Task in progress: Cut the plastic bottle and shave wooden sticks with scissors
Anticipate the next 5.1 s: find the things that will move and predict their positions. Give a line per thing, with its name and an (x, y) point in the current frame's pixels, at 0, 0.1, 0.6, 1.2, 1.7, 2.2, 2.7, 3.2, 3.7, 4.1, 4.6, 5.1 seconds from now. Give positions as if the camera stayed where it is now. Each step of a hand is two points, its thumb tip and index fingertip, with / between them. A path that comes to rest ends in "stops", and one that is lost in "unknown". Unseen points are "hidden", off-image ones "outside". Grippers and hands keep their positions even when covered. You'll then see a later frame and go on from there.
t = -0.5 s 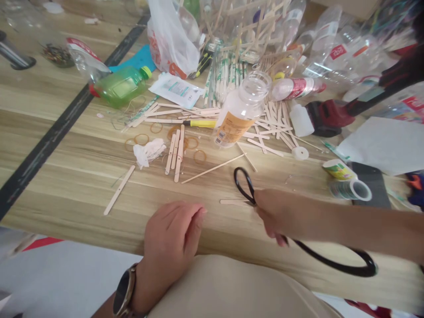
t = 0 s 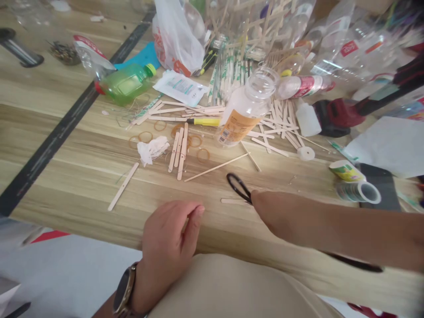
black loop-handled scissors: (272, 221) (275, 220) (244, 200) (295, 211) (314, 218) (280, 199) (270, 197) (282, 217) (267, 196) (265, 197) (277, 200) (284, 220)
flat wooden craft stick: (237, 201) (237, 201) (237, 201) (245, 201) (252, 193) (238, 179) (238, 173) (236, 177) (238, 174) (239, 174) (237, 180) (235, 181)
left hand: (196, 209)/(200, 210) (195, 209)/(201, 210) (194, 206)/(200, 203) (229, 202)/(231, 197) (271, 216)/(277, 225) (250, 202)/(250, 203) (248, 204)/(252, 207) (246, 204)/(247, 207) (243, 203)/(248, 207) (244, 205)/(247, 209) (246, 206)/(249, 209) (241, 206)/(244, 209)
right hand: (266, 220)/(260, 219) (262, 215)/(261, 219) (267, 221)/(257, 219) (296, 221)/(268, 209) (320, 229)/(286, 209) (277, 206)/(266, 214) (276, 205)/(265, 209) (267, 205)/(261, 219) (275, 207)/(266, 211) (275, 205)/(263, 208) (274, 207)/(263, 215) (268, 206)/(263, 219)

